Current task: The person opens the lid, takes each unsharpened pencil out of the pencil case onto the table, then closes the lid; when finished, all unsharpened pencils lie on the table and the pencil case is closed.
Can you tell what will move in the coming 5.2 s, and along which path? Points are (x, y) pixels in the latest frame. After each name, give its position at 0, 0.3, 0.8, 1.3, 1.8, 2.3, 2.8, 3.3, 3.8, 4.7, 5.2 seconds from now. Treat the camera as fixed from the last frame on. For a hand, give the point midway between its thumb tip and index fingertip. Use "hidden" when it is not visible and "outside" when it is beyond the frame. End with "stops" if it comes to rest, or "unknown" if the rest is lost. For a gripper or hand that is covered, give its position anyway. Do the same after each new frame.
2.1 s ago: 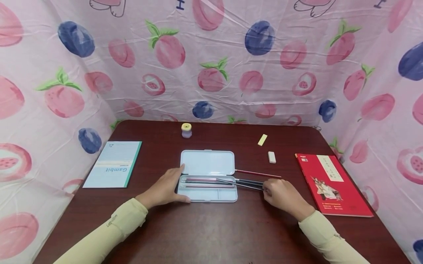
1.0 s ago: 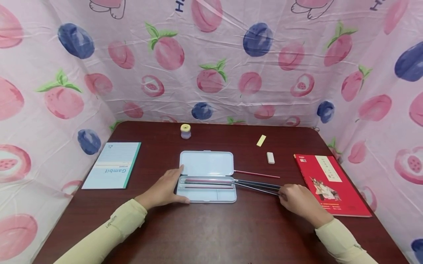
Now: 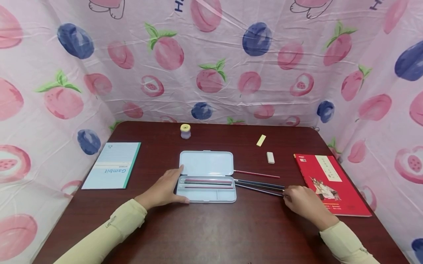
red striped pencil: (208, 180) (208, 180) (208, 180) (208, 180) (208, 180) (209, 180) (209, 180) (209, 179) (211, 178) (236, 175) (250, 173)
right hand: (286, 201) (279, 193) (252, 181) (233, 182) (231, 185) (231, 184) (232, 184) (232, 182) (238, 181) (262, 180) (273, 179)

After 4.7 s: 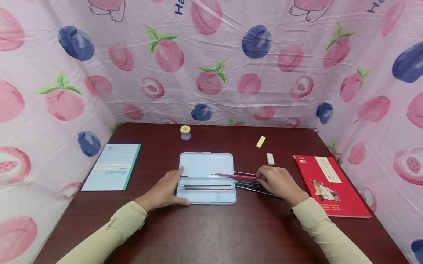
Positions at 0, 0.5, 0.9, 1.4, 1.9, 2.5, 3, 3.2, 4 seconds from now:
red striped pencil: (236, 176) (250, 174) (258, 171) stops
right hand: (262, 181) (273, 180) (284, 177) (283, 175) (278, 174) (267, 172) (234, 184) (228, 187) (227, 188)

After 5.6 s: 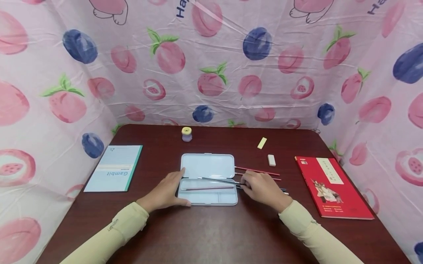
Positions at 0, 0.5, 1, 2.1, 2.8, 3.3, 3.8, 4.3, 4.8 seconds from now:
black striped pencil: (225, 182) (249, 189) (261, 193) stops
right hand: (247, 186) (271, 197) (285, 203) (271, 193) (232, 188) stops

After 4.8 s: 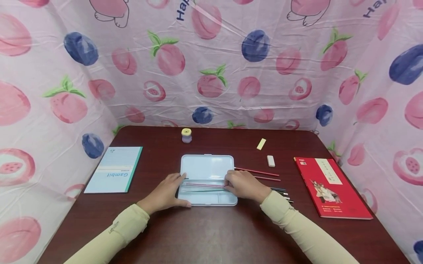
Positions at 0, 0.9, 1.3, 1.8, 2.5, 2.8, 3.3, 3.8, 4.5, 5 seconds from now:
red striped pencil: (210, 186) (234, 186) (250, 192) (263, 200) stops
right hand: (229, 188) (260, 191) (273, 197) (289, 206) (290, 210) (286, 206) (245, 185) (229, 187) stops

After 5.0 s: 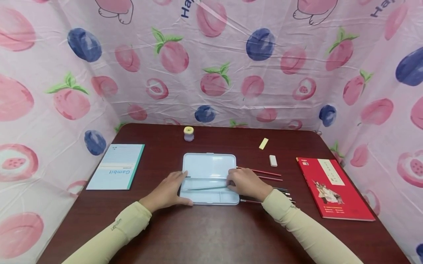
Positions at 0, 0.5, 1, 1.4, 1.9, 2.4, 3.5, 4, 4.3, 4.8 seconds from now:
green pencil: (210, 188) (212, 187) (222, 187) (236, 194) (249, 205) (257, 210) (260, 216) stops
right hand: (231, 186) (235, 185) (249, 188) (264, 197) (277, 209) (283, 216) (275, 203) (242, 163) (232, 157) (231, 159)

